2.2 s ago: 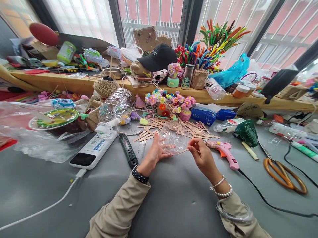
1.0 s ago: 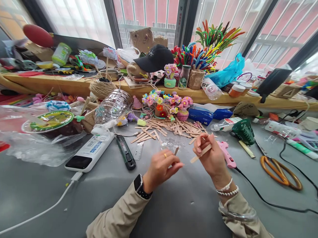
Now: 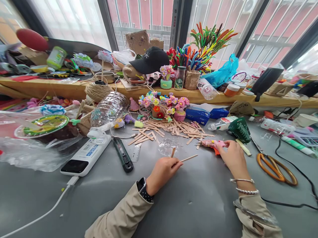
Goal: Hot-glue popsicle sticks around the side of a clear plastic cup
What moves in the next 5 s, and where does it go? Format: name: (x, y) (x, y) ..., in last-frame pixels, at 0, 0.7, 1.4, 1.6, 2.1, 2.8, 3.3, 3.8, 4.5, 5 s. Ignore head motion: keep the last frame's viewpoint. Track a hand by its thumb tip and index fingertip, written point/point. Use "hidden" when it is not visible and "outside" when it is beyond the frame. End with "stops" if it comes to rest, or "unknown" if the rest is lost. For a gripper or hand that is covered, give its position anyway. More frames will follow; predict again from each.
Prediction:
wooden popsicle stick: (189, 159) (187, 160) (182, 165) stops
pink hot glue gun: (218, 145) (219, 141) (203, 154) stops
left hand: (182, 163)/(181, 167) (180, 163)/(175, 170) (174, 156)/(169, 168) stops
right hand: (216, 142)/(223, 143) (214, 147)/(223, 144) (204, 162)/(208, 154) (204, 162)/(207, 153) (205, 162)/(206, 155) (206, 162)/(206, 155) (206, 162)/(206, 154) stops

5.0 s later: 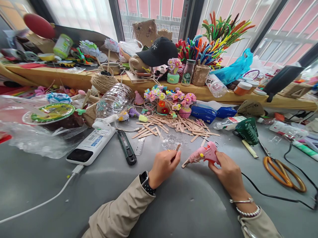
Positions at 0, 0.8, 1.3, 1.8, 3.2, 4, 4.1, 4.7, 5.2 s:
pink hot glue gun: (208, 153) (210, 152) (210, 152) (211, 151) (213, 150) (216, 150) stops
right hand: (212, 159)/(212, 153) (213, 158)/(214, 153) (214, 158)/(214, 153) (215, 158)/(215, 151) (218, 157)/(218, 151) (219, 156)/(220, 151) (219, 156)/(220, 150) stops

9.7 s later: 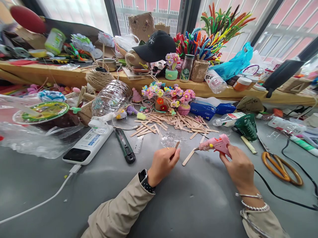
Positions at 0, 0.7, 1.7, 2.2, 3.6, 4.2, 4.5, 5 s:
pink hot glue gun: (220, 144) (219, 144) (219, 144) (220, 144) (226, 144) (227, 148) stops
right hand: (223, 151)/(225, 145) (223, 152)/(224, 143) (220, 151)/(224, 144) (217, 151)/(223, 146) (222, 147)/(230, 149) (222, 151)/(232, 151) (220, 148)/(221, 144) (199, 155)/(194, 147)

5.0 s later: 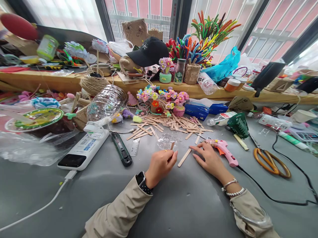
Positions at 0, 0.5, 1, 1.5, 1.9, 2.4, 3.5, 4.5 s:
left hand: (175, 153)/(170, 164) (175, 153)/(171, 164) (175, 153)/(171, 164) (181, 164)/(176, 156) (180, 162)/(176, 158) (180, 162)/(175, 158) (179, 163)/(175, 159) (178, 160)/(176, 159)
right hand: (195, 155)/(189, 147) (194, 156)/(194, 154) (194, 156)/(196, 157) (195, 156)/(197, 157) (195, 156)/(197, 157) (195, 156)/(197, 157) (195, 156)/(198, 159) (197, 155)/(199, 159)

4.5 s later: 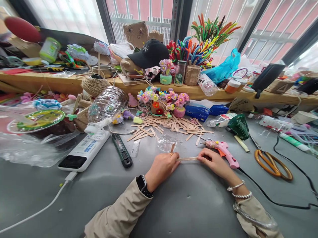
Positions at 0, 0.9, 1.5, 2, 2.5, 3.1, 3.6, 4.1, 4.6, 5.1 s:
wooden popsicle stick: (187, 159) (189, 157) (191, 156) (176, 137) (176, 136) (183, 145) (182, 143) (180, 140) (181, 142) (195, 135)
left hand: (178, 162)/(177, 160) (178, 160)/(177, 159) (179, 159)/(179, 158) (173, 149)/(173, 150) (173, 151)/(175, 155) (178, 159)/(179, 163) (178, 157)/(179, 160) (176, 154)/(176, 158) (177, 157)/(178, 160) (158, 144)/(164, 136)
right hand: (197, 156)/(200, 160) (199, 155)/(202, 160) (211, 146)/(211, 150) (218, 144)/(218, 143) (204, 124)/(201, 122) (194, 126)/(189, 124) (203, 121)/(206, 129) (205, 125)/(200, 129) (188, 131)/(186, 128) (212, 122)/(211, 125)

